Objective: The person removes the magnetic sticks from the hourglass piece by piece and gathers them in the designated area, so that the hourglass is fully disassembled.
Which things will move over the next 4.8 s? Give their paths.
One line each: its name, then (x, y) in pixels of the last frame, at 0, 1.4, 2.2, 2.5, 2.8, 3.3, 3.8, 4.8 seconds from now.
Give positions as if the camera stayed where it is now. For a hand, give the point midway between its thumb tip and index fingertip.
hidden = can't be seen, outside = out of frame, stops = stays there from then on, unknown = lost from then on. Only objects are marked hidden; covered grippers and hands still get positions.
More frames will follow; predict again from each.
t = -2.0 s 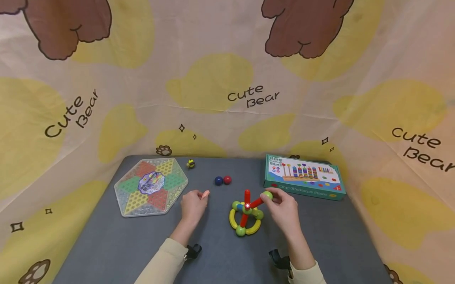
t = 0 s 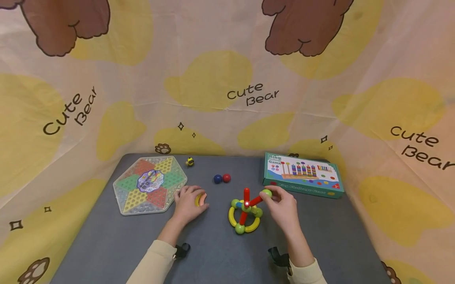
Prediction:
green magnetic ball: (267, 194) (257, 189) (238, 179) stops
red magnetic stick: (256, 201) (246, 206) (243, 205) (244, 205) (243, 205) (243, 205) (246, 207) (255, 198)
red magnetic stick: (247, 195) (238, 199) (235, 199) (234, 199) (234, 199) (234, 199) (240, 199) (241, 198)
red magnetic stick: (247, 205) (236, 210) (234, 210) (234, 210) (234, 210) (234, 209) stops
red magnetic stick: (243, 219) (234, 225) (231, 226) (231, 227) (231, 227) (231, 227) hidden hidden
yellow magnetic ring with green balls: (245, 217) (239, 223) stops
left hand: (205, 199) (239, 208) (236, 208) (236, 209) stops
right hand: (260, 191) (252, 188) (234, 177) (233, 177) (232, 178) (239, 175) (244, 190) (252, 199)

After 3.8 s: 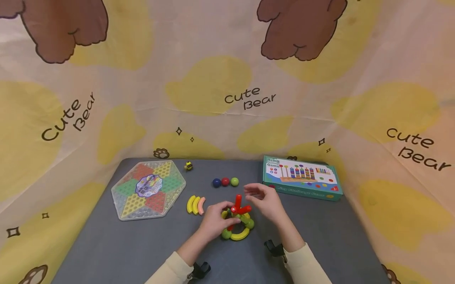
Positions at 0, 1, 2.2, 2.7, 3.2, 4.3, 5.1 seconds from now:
red magnetic stick: (245, 210) (253, 201) (279, 208) (281, 211) hidden hidden hidden
red magnetic stick: (238, 202) (240, 202) (244, 204) (246, 205) (248, 205) (261, 193) (270, 195)
right hand: (243, 193) (251, 202) (278, 205) (279, 208) (268, 200) (259, 191) (268, 192)

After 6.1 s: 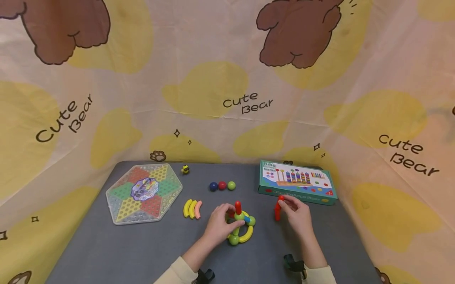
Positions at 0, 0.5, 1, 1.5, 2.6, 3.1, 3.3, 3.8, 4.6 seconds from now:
red magnetic stick: (279, 202) (287, 210) (283, 215) stops
red magnetic stick: (238, 207) (237, 206) (238, 205) (238, 206) (239, 205) (240, 203) (243, 202) (251, 197) (279, 200)
right hand: (279, 198) (286, 208) (282, 213) (283, 207) (242, 201) (236, 203) (239, 200) (250, 194) (277, 198)

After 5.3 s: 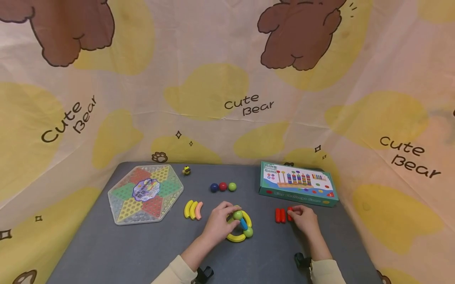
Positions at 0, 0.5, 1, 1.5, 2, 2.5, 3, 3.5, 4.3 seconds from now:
green magnetic ball: (237, 215) (238, 215) (239, 215) (238, 213) (236, 210) (235, 209) (236, 209) (228, 199) (209, 183)
left hand: (238, 216) (238, 217) (240, 218) (239, 215) (235, 210) (235, 209) (235, 207) (228, 198) (209, 182)
right hand: (288, 212) (285, 207) (240, 223) (238, 222) (237, 224) (238, 228) stops

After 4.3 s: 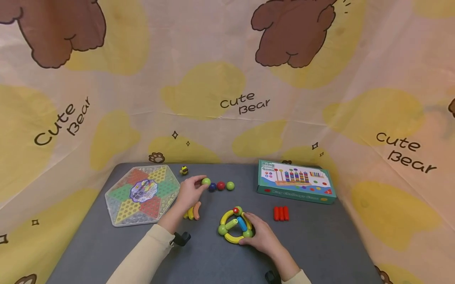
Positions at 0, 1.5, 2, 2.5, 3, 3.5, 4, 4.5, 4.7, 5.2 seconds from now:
blue magnetic stick: (242, 224) (242, 224) (242, 224) (242, 224) (242, 224) (242, 224) (241, 224) (242, 222) (245, 220) (249, 217)
left hand: (206, 182) (203, 186) (208, 191) (209, 189) (209, 185) (224, 218) (225, 231) stops

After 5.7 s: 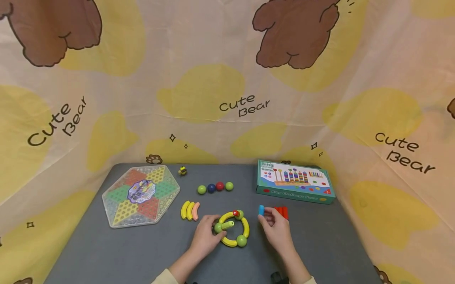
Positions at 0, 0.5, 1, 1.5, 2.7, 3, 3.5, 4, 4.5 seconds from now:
blue magnetic stick: (261, 211) (285, 208) (293, 208) (290, 213) stops
red magnetic stick: (236, 214) (238, 216) (241, 219) (243, 222) (246, 224) (246, 225) (250, 223) (253, 220) (256, 215)
left hand: (221, 226) (218, 226) (220, 225) (221, 226) (223, 228) (227, 237) (226, 239) (226, 238) (222, 235)
right hand: (258, 214) (282, 209) (292, 211) (291, 216) (249, 225) (243, 230) (245, 228) (248, 226) (250, 219)

